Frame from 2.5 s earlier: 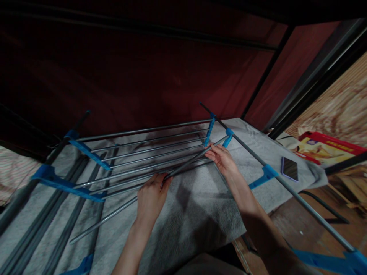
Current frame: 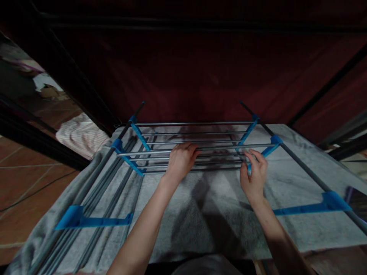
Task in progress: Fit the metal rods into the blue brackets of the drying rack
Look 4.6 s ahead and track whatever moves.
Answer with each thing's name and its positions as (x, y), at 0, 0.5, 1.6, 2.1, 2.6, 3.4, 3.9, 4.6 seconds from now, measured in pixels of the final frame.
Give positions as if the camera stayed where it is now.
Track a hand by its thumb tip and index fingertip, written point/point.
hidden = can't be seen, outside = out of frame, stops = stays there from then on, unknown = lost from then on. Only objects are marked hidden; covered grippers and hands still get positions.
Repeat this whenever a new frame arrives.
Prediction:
silver metal rod: (195, 150) (197, 147) (199, 148) (199, 147) (199, 148) (199, 147) (197, 134) (197, 134)
left hand: (198, 152)/(197, 150) (196, 150)/(197, 145) (125, 151)/(123, 147) (126, 150)/(126, 147) (126, 151)/(127, 147) (126, 152)/(126, 147) (124, 150)/(124, 146) (126, 149)/(123, 148)
right hand: (244, 166)/(244, 152) (222, 150)/(216, 143) (221, 150)/(215, 144) (221, 150)/(216, 144) (221, 150)/(215, 144) (220, 150)/(214, 141) (267, 170)/(273, 162) (269, 156)/(278, 142)

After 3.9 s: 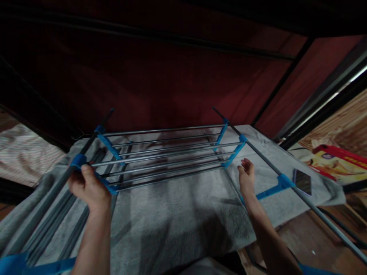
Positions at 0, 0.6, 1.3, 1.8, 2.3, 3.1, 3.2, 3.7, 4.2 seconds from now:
drying rack with blue brackets: (174, 169) (175, 169) (176, 171) (175, 171) (176, 159) stops
left hand: (88, 167)/(88, 163) (90, 166)/(86, 165) (88, 166)/(87, 163) (86, 165)/(83, 164) (92, 152)/(88, 148) (101, 147)/(103, 146) (101, 148)/(101, 145) (101, 148)/(102, 146) (114, 164)/(106, 158)
right hand: (239, 166)/(243, 158) (239, 154)/(244, 141) (241, 151)/(244, 141) (248, 143)/(247, 138) (245, 134)/(244, 131) (239, 133)/(238, 131) (239, 133)/(238, 131) (238, 134)/(236, 133) (228, 157)/(230, 150)

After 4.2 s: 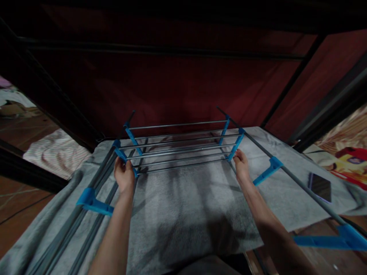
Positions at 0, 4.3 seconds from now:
right hand: (234, 157)/(236, 151) (208, 197)/(201, 190)

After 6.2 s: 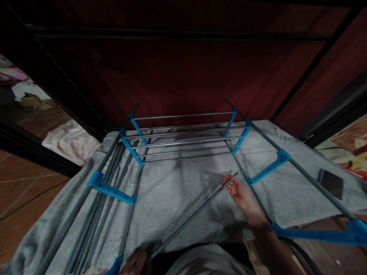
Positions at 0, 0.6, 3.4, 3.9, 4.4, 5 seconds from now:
silver metal rod: (185, 224) (187, 220) (186, 194) (188, 192) (196, 190) (196, 192)
right hand: (229, 178)/(230, 177) (232, 179)/(234, 178) (239, 182)/(239, 182) (232, 183)/(230, 182) (223, 186)/(223, 186) (223, 186)/(224, 187)

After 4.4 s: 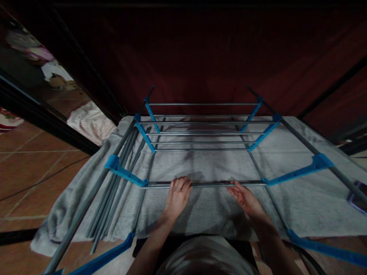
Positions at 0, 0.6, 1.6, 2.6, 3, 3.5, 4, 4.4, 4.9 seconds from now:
left hand: (190, 188)/(192, 183) (144, 192)/(137, 191) (153, 186)/(152, 186) (156, 186)/(153, 189) (147, 192)/(140, 190) (145, 183)/(144, 180) (145, 189)/(144, 181) stops
right hand: (235, 183)/(234, 183) (234, 183)/(234, 184) (234, 182)/(234, 183) (186, 192)/(179, 186) (191, 190)/(179, 185) stops

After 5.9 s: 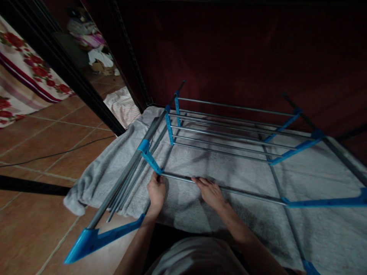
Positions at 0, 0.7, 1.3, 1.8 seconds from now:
silver metal rod: (220, 188) (212, 183) stops
right hand: (202, 187)/(191, 180) (256, 206)/(249, 195) (284, 211)/(286, 202) (284, 209)/(283, 202)

